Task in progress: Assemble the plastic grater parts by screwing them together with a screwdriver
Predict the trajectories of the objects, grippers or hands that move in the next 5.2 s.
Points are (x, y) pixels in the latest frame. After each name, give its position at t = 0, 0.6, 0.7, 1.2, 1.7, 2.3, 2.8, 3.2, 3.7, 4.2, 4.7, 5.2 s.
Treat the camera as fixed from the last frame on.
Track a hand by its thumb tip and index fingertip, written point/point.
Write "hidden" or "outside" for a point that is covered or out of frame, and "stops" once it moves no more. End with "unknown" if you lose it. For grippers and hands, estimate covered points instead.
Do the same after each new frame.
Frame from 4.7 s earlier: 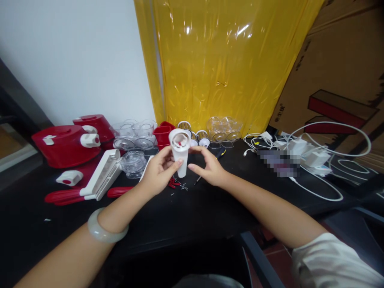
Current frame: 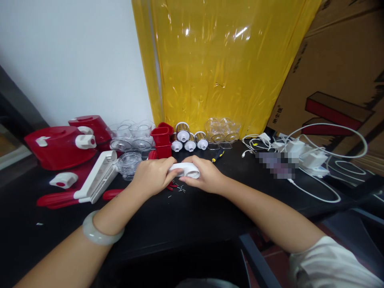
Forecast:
white plastic crank handle with red grip: (182, 169) (182, 167) (182, 166) (175, 150) (171, 158) (171, 162) (175, 164) (176, 165) (167, 156) (160, 153) (160, 153) (121, 141)
black and yellow screwdriver: (215, 160) (215, 160) (215, 160) (215, 160) (215, 160) (214, 164) (210, 165) (208, 166) (206, 162) (205, 154) (204, 154) (198, 140)
left hand: (180, 168)/(171, 167) (181, 168)/(168, 169) (180, 168)/(168, 168) (173, 160)/(168, 152) (170, 165)/(172, 151) (172, 167)/(173, 155) (174, 170)/(177, 160) (175, 171)/(178, 160) (172, 163)/(170, 153) (178, 161)/(167, 148) (176, 159)/(167, 149) (146, 137)/(137, 130)
right hand: (180, 182)/(181, 166) (181, 179)/(182, 165) (181, 179)/(181, 164) (202, 153)/(196, 151) (223, 159)/(211, 156) (223, 158)/(219, 154) (223, 159)/(218, 154) (222, 159)/(218, 155) (222, 157)/(220, 153) (221, 153)/(220, 149) (221, 154)/(220, 150) (215, 151)/(218, 150)

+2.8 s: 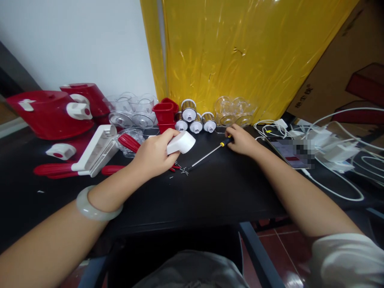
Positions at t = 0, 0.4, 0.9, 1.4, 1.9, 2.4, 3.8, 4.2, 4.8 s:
white plastic crank handle with red grip: (177, 144) (178, 145) (169, 134) (161, 129) (160, 129) (112, 108) (116, 107) stops
black and yellow screwdriver: (221, 145) (217, 146) (216, 140) (217, 126) (217, 126) hidden hidden hidden hidden
left hand: (176, 150)/(179, 139) (176, 151)/(181, 140) (174, 142)/(172, 130) (181, 140)/(169, 124) (178, 138)/(169, 126) (142, 105)/(132, 97) (146, 111)/(136, 106) unknown
right hand: (230, 143)/(225, 138) (230, 144)/(225, 139) (230, 141)/(228, 136) (229, 137)/(229, 132) (229, 137)/(229, 132) (224, 133)/(228, 133) (215, 143)/(216, 139) stops

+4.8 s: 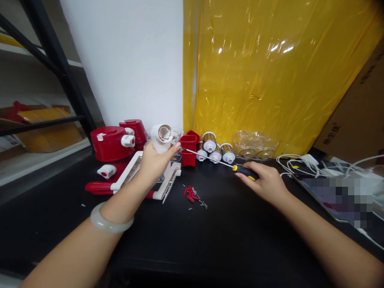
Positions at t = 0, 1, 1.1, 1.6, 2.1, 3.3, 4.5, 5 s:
white plastic crank handle with red grip: (161, 142) (161, 142) (161, 142) (161, 142) (162, 143) (163, 143) (169, 146) (171, 146)
left hand: (181, 143)/(174, 140) (181, 146)/(174, 142) (181, 146)/(174, 141) (182, 147)/(174, 142) (182, 147)/(175, 143) (185, 149)/(177, 142) (183, 151)/(176, 140) (182, 152)/(177, 142)

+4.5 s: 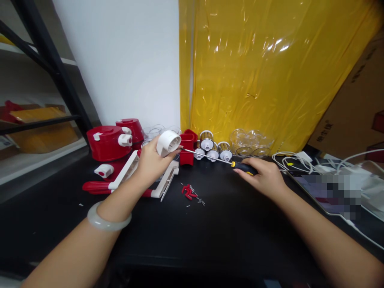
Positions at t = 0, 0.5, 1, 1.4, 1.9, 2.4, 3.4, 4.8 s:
white plastic crank handle with red grip: (166, 145) (167, 145) (173, 151) (173, 151) (166, 144) (162, 140) (168, 143) (173, 148)
left hand: (180, 150)/(173, 139) (179, 151)/(173, 141) (174, 157)/(180, 148) (176, 158)/(180, 149) (176, 153)/(173, 140) (173, 147)/(170, 146) (174, 150)/(173, 145) (176, 153)/(175, 149)

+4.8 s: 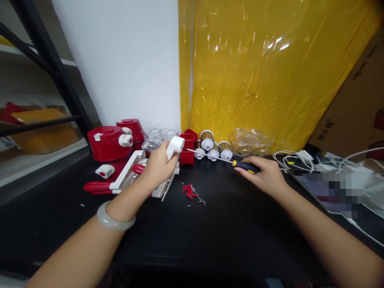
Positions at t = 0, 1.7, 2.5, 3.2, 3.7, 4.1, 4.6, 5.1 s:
black and yellow screwdriver: (230, 162) hidden (230, 155) stops
left hand: (177, 153)/(176, 148) (184, 157)/(179, 152) (186, 159)/(182, 155) (182, 155)/(178, 153) stops

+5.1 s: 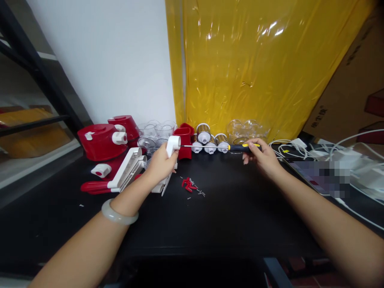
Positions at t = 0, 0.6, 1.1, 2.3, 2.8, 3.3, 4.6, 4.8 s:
right hand: (248, 144)/(246, 145) (250, 146)/(247, 144) (249, 144)/(248, 144) (251, 144)/(249, 143) (251, 142)/(248, 145) (253, 141)/(247, 144) (252, 141)/(246, 146) (256, 141)/(246, 145)

